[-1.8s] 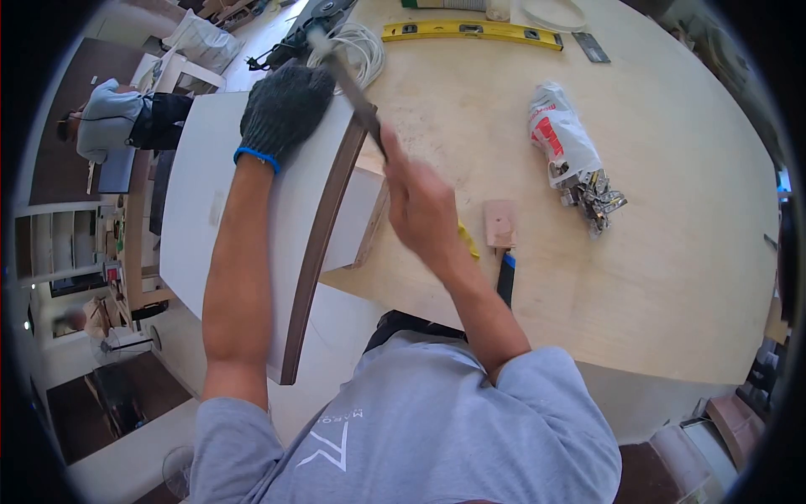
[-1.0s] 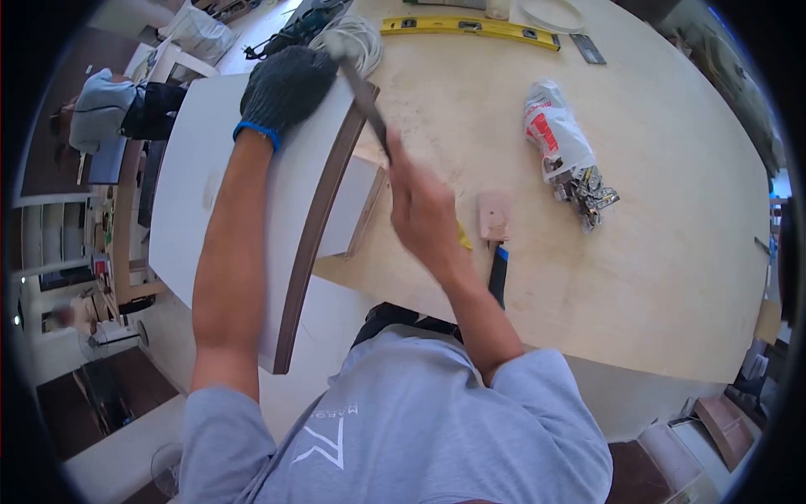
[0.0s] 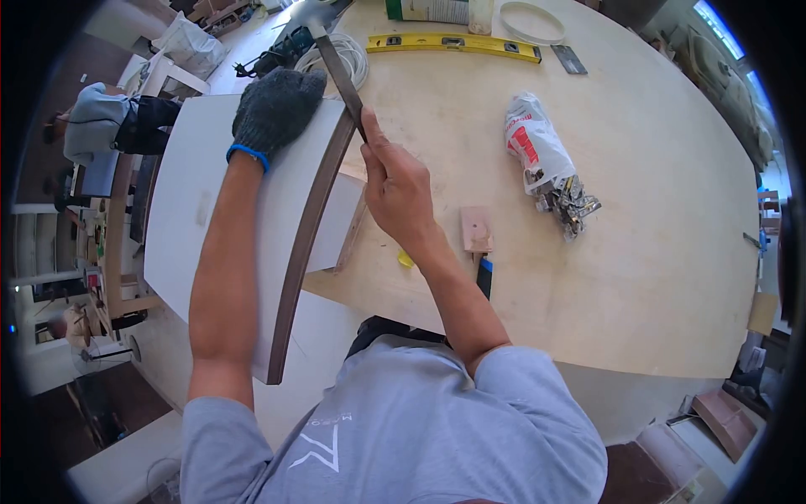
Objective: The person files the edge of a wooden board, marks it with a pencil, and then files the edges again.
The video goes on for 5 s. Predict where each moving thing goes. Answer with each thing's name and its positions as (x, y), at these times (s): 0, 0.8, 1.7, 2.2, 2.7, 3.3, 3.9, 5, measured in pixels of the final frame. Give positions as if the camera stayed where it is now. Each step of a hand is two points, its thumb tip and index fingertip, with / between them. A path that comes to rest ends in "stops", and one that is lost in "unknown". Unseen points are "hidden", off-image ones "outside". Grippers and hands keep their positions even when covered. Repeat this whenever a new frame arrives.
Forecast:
flat metal file with white handle: (359, 120) (365, 183) (428, 143) (376, 120) (402, 137) (384, 115) (388, 104) (381, 124)
left hand: (308, 90)/(309, 83) (302, 90)/(307, 80) (310, 86)/(312, 81) (298, 95)/(310, 81) (294, 79)/(297, 55) (290, 78)/(301, 42) (268, 51)/(249, 44) (266, 46)/(247, 45)
right hand: (372, 162)/(373, 117) (372, 201)/(375, 156) (413, 156)/(423, 127) (371, 129)/(363, 103) (424, 164)/(407, 131) (418, 139)/(390, 109) (393, 126)/(379, 106) (433, 152)/(390, 110)

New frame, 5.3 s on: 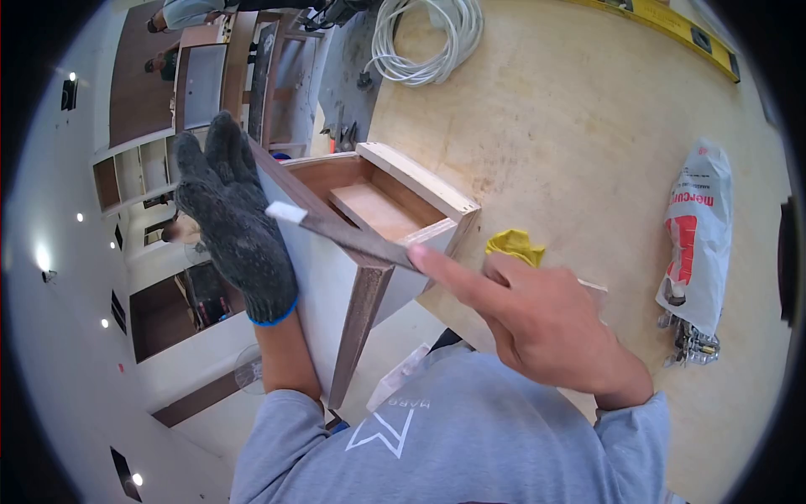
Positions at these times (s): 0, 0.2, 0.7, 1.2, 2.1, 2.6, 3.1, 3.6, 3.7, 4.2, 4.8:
flat metal file with white handle: (416, 261) (408, 268) (413, 276) (404, 259) (434, 324) (448, 337) (444, 292) (441, 235) (451, 232) (433, 284) (420, 286)
left hand: (206, 172)/(200, 129) (208, 173)/(198, 130) (222, 171)/(200, 133) (238, 163)/(203, 125) (291, 174)/(248, 124) (299, 184)/(262, 138) (211, 181)/(199, 139) (226, 167)/(203, 127) (249, 162)/(211, 118) (295, 170)/(277, 123) (290, 153)/(280, 111)
right hand: (506, 315)/(428, 261) (500, 316)/(419, 263) (488, 311)/(419, 263) (466, 298)/(412, 247) (455, 344)/(416, 280) (465, 351)/(418, 292) (498, 330)/(436, 302) (492, 297)/(429, 253) (492, 298)/(429, 257) (477, 308)/(412, 283) (454, 317)/(404, 300)

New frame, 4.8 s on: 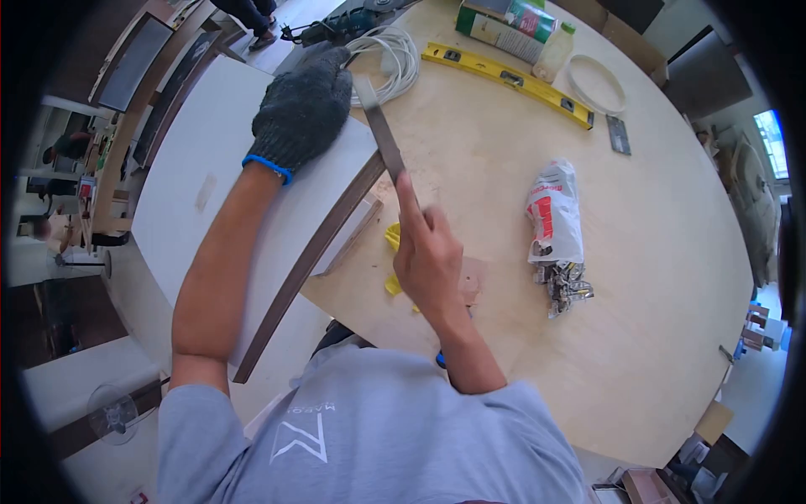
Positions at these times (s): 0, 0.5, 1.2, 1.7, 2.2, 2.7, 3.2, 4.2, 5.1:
flat metal file with white handle: (401, 179) (404, 152) (404, 154) (426, 176) (429, 240) (392, 155) (397, 177) (471, 203) (471, 203)
left hand: (345, 73)/(342, 52) (343, 75)/(346, 59) (350, 78)/(350, 59) (348, 72)/(350, 51) (369, 77)/(371, 35) (361, 77)/(351, 38) (370, 66)/(369, 34) (318, 61)/(322, 27) (365, 90)/(363, 82)
right hand: (409, 222)/(401, 174) (400, 210)/(400, 165) (389, 226)/(388, 183) (428, 195)/(425, 158) (473, 223)/(427, 211) (407, 142)/(379, 156) (403, 161)/(390, 160) (441, 236)/(434, 217) (446, 230)/(451, 208)

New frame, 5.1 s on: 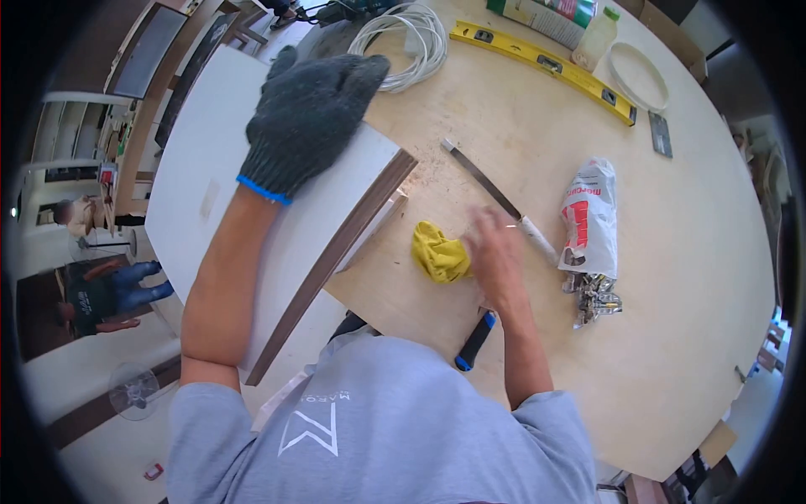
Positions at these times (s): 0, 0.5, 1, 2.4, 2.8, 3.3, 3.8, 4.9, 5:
flat metal file with white handle: (501, 200) (534, 200) (371, 310) (382, 215) (372, 253) (396, 198) (402, 192) (355, 253) (346, 261)
left hand: (376, 83)/(375, 71) (381, 79)/(399, 63) (381, 79)/(394, 59) (372, 79)/(369, 82) (382, 79)/(375, 78) (361, 72)/(364, 69) (369, 80)/(376, 68) (388, 57)/(397, 18) (388, 56)/(399, 20)
right hand: (473, 233)/(480, 209) (513, 250)/(502, 238) (362, 323)/(373, 298) (377, 278)/(373, 251) (375, 293)/(371, 268) (388, 255)/(393, 215) (392, 253)/(397, 213) (340, 308)/(340, 289) (337, 322)/(334, 305)

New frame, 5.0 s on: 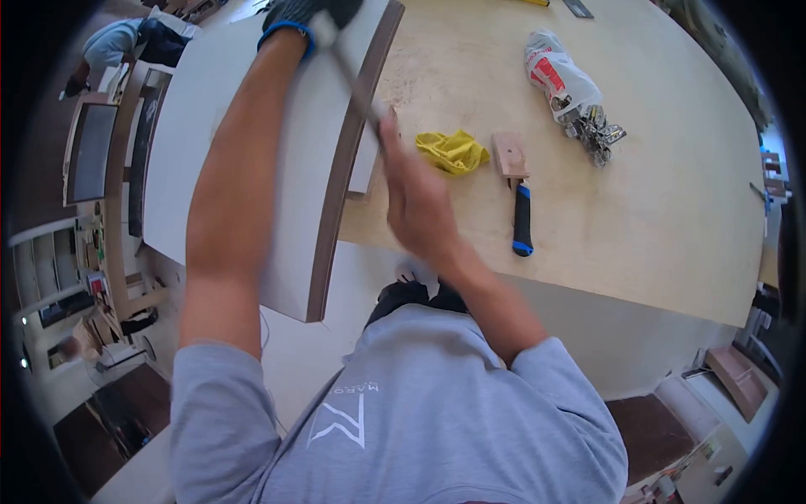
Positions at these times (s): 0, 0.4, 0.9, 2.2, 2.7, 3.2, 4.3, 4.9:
flat metal file with white handle: (377, 123) (379, 139) (378, 235) (395, 123) (361, 200) (358, 210) (358, 177) (372, 177)
right hand: (390, 194)/(385, 141) (395, 192)/(390, 142) (396, 248)/(385, 204) (395, 161)/(405, 105) (381, 254)/(369, 209) (380, 264)/(366, 221) (377, 242)/(361, 198) (391, 214)/(381, 164)

